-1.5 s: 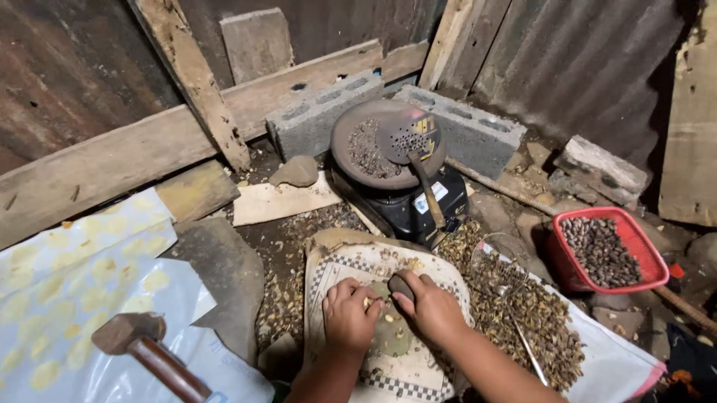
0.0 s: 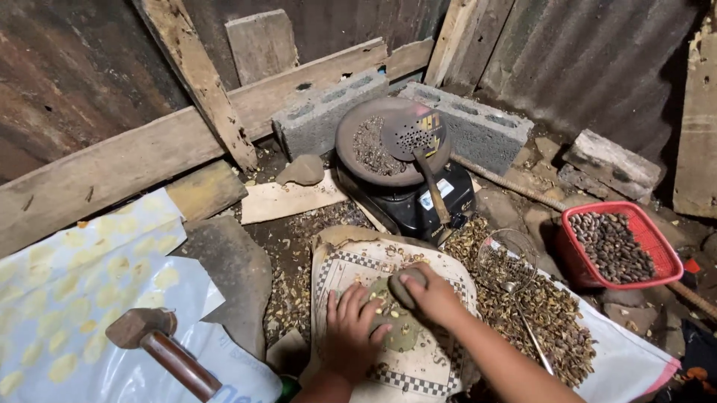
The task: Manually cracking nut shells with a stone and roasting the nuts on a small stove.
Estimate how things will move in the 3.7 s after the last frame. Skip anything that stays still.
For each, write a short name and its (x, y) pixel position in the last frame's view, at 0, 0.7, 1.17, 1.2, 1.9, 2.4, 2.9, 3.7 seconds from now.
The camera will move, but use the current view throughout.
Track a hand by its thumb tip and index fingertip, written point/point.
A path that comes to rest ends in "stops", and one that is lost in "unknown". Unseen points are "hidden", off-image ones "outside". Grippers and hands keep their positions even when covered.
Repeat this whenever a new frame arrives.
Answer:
rounded gray hammer stone: (407, 284) (411, 323) (400, 342) (401, 338) (431, 284) stops
left hand: (388, 323)/(372, 292) (402, 342)/(382, 310) (377, 337)/(371, 312) (377, 337)/(372, 311) (354, 321)/(355, 303) (367, 306)/(367, 298) (356, 314)/(358, 293) (372, 310)/(372, 302)
right hand: (403, 278)/(408, 268) (409, 322)/(416, 304) (398, 358)/(397, 330) (399, 356)/(398, 327) (414, 341)/(411, 336) (404, 331)/(418, 330) (390, 304)/(382, 293) (388, 299)/(389, 300)

